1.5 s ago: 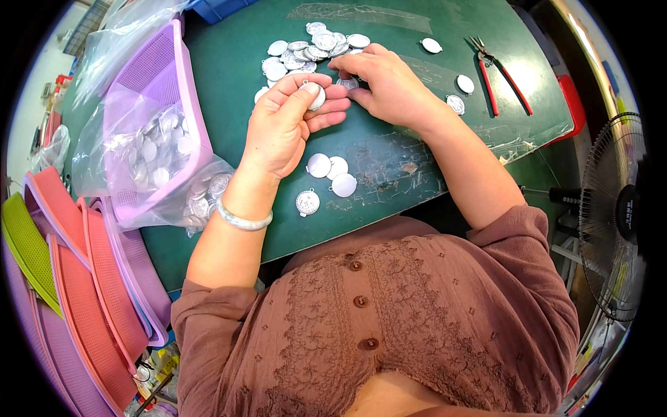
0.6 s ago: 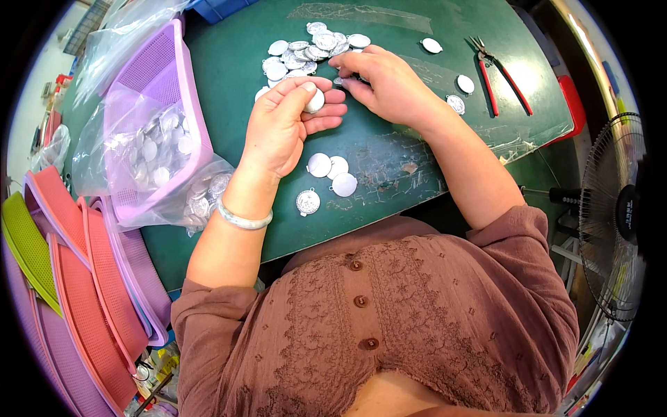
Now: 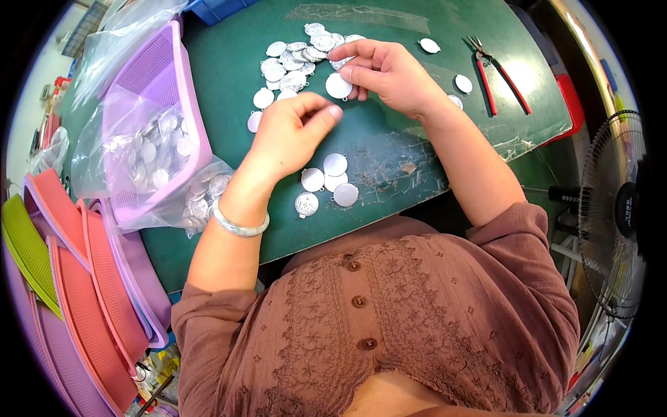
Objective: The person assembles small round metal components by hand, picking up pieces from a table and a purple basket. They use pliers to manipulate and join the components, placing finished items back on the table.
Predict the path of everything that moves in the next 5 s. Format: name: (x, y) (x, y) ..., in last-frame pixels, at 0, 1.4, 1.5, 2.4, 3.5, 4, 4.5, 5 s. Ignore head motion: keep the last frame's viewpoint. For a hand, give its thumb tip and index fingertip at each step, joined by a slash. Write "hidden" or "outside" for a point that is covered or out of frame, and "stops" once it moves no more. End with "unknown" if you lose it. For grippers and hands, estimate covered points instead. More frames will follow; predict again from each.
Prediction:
round silver pendant disc: (339, 85) (320, 96) (322, 96) (312, 99) hidden hidden hidden (305, 119)
round silver pendant disc: hidden hidden hidden (347, 69) (331, 83) (326, 88) (335, 83) (321, 84)
left hand: (337, 115)/(332, 114) (295, 82)/(314, 74) (297, 83)/(314, 74) (318, 96)/(321, 92) (318, 95)/(319, 90) (319, 94)/(321, 97) (320, 94)/(326, 97) (305, 82)/(322, 87)
right hand: (346, 73)/(331, 61) (347, 84)/(321, 46) (352, 78)/(327, 41) (360, 71)/(345, 44) (338, 77)/(328, 58) (336, 90)/(319, 64) (338, 75)/(328, 53) (336, 89)/(320, 59)

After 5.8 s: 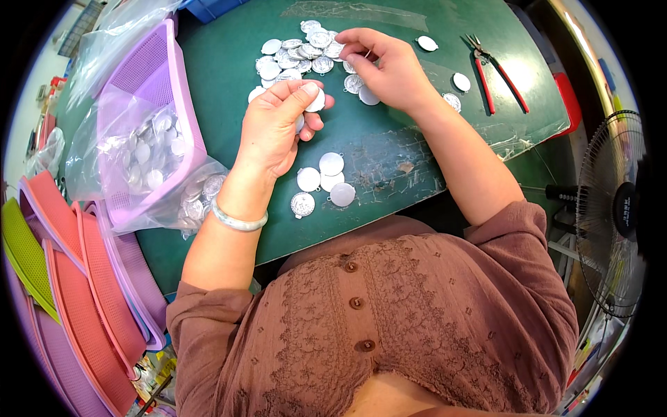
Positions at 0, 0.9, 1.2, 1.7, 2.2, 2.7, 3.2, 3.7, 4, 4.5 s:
round silver pendant disc: (314, 98) (296, 110) (305, 115) (298, 108) hidden hidden hidden hidden hidden hidden
round silver pendant disc: (353, 84) (338, 96) (330, 86) (317, 82) (320, 89) (309, 96) (309, 95) (315, 92) (315, 95) (333, 110)
left hand: (312, 86)/(320, 86) (299, 92)/(303, 84) (312, 93)/(318, 88) (299, 82)/(312, 76) (303, 85)/(313, 75) (316, 93)/(315, 82) (317, 99)/(317, 82) (315, 105)/(320, 77) (320, 104)/(320, 80) (327, 117)/(337, 97)
right hand: (353, 58)/(338, 39) (342, 97)/(315, 70) (336, 82)/(320, 52) (334, 87)/(316, 56) (356, 62)/(333, 42) (369, 74)/(344, 54) (359, 89)/(337, 63) (358, 91)/(336, 65) stops

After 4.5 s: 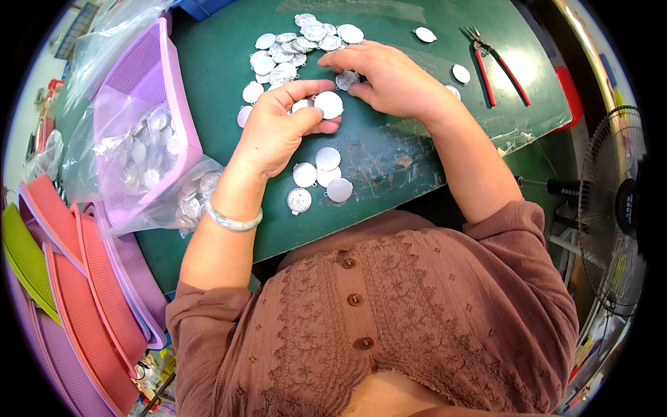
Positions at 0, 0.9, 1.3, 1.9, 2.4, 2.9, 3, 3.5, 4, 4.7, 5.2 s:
round silver pendant disc: (328, 104) (342, 149) stops
round silver pendant disc: (347, 80) (348, 82) (337, 77) (318, 79) (309, 81) (305, 87) (305, 88) (301, 91) (303, 90) (315, 108) hidden
round silver pendant disc: (371, 93) (371, 93) (371, 93) (371, 93) (371, 93) (371, 93) (371, 93) (372, 92) (372, 92) (358, 93) (336, 99)
stack of silver pendant discs: (303, 106) hidden hidden hidden (292, 109) hidden hidden hidden (291, 114) (305, 120) (316, 125)
left hand: (322, 112)/(333, 91) (334, 141)/(345, 135) (321, 110)/(327, 103) (306, 83)/(311, 85) (294, 82)/(310, 66) (307, 86)/(312, 73) (308, 86)/(312, 73) (313, 92)/(311, 77) (307, 91)/(312, 75) (322, 104)/(324, 98) (328, 97)/(334, 95)
right hand: (356, 83)/(327, 62) (353, 81)/(319, 61) (342, 74)/(320, 41) (333, 75)/(314, 50) (342, 62)/(320, 41) (374, 70)/(349, 57) (377, 77)/(351, 61) (378, 94)/(348, 65) (381, 95)/(347, 64) (365, 93)/(340, 73) (340, 80)/(320, 54)

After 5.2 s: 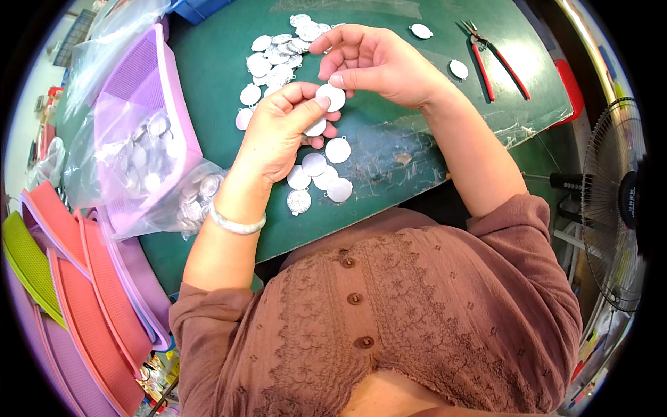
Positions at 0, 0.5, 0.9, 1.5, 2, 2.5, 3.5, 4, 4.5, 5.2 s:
round silver pendant disc: (330, 98) (313, 81) (306, 99) hidden hidden hidden hidden hidden hidden hidden
round silver pendant disc: (339, 62) (339, 62) (339, 62) (343, 73) (324, 77) (314, 79) hidden hidden hidden hidden
round silver pendant disc: hidden hidden hidden hidden hidden hidden (339, 68) (338, 64) (315, 81) (302, 93)
round silver pendant disc: hidden hidden hidden hidden hidden hidden (313, 59) (313, 59) (313, 59) (332, 82)
stack of silver pendant discs: (314, 125) (302, 112) (297, 113) (303, 113) (300, 116) (296, 114) (300, 114) (297, 118) stops
left hand: (324, 96)/(330, 94) (301, 82)/(315, 82) (275, 68)/(322, 76) (312, 94)/(320, 83) (306, 85)/(314, 81) (295, 80)/(308, 79) (309, 93)/(316, 84) (307, 89)/(315, 86) (303, 82)/(306, 83) (295, 81)/(301, 81)
right hand: (335, 79)/(315, 54) (330, 79)/(311, 48) (351, 46)/(332, 23) (348, 71)/(339, 42) (333, 84)/(310, 41) (326, 80)/(309, 40) (360, 56)/(339, 35) (343, 65)/(333, 36) (331, 68)/(316, 49) (337, 84)/(316, 49)

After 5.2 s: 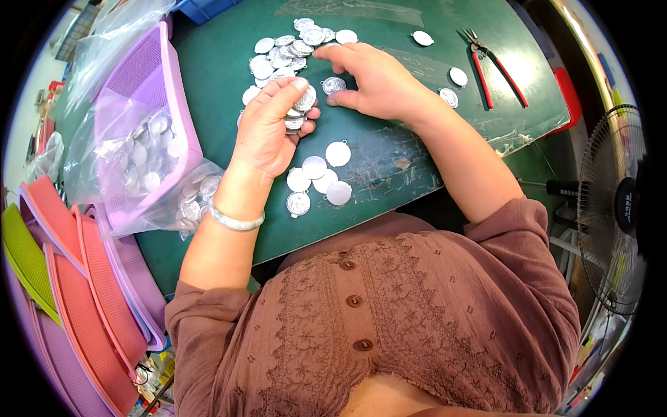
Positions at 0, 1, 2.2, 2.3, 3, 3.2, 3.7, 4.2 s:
round silver pendant disc: (333, 87) (322, 87) (351, 144) stops
round silver pendant disc: (333, 52) (333, 52) (341, 75) (342, 75) (321, 90) stops
left hand: (298, 85)/(303, 85) (315, 91)/(312, 92) (326, 107)/(324, 113) (325, 107)/(323, 112) (316, 94)/(315, 100) (317, 94)/(315, 100) (318, 95)/(312, 101) (309, 94)/(311, 101)
right hand: (338, 88)/(319, 53) (328, 86)/(313, 59) (348, 80)/(324, 47) (347, 78)/(324, 46) (327, 85)/(310, 58) stops

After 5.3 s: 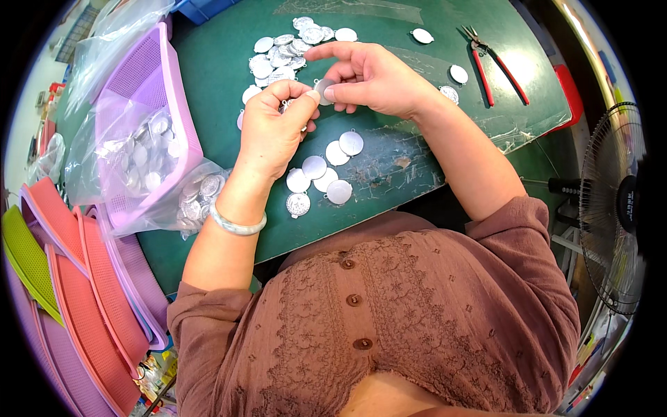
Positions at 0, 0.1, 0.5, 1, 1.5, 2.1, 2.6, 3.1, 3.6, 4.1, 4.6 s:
round silver pendant disc: (324, 92) (325, 92) (324, 92) (317, 92) (317, 89) (317, 90) (306, 89) hidden hidden hidden hidden
stack of silver pendant discs: (290, 105) (290, 106) (292, 109) (296, 114) (299, 119) (301, 118) (297, 113) (299, 106) (62, 121) hidden hidden
left hand: (315, 93)/(316, 99) (316, 94)/(317, 100) (313, 92)/(315, 99) (316, 91)/(310, 93) (306, 91)/(309, 91) (308, 91)/(310, 87) (289, 75)/(315, 83) (292, 79)/(313, 87) (52, 96)/(61, 83) (95, 135)/(103, 134) (274, 98)/(261, 63)
right hand: (330, 93)/(309, 61) (330, 94)/(308, 62) (334, 89)/(310, 62) (330, 88)/(309, 60) (332, 86)/(311, 59) (328, 87)/(310, 56) (331, 82)/(308, 51) (356, 40)/(345, 19) (357, 48)/(350, 27) (359, 38)/(351, 22) (349, 48)/(332, 27)

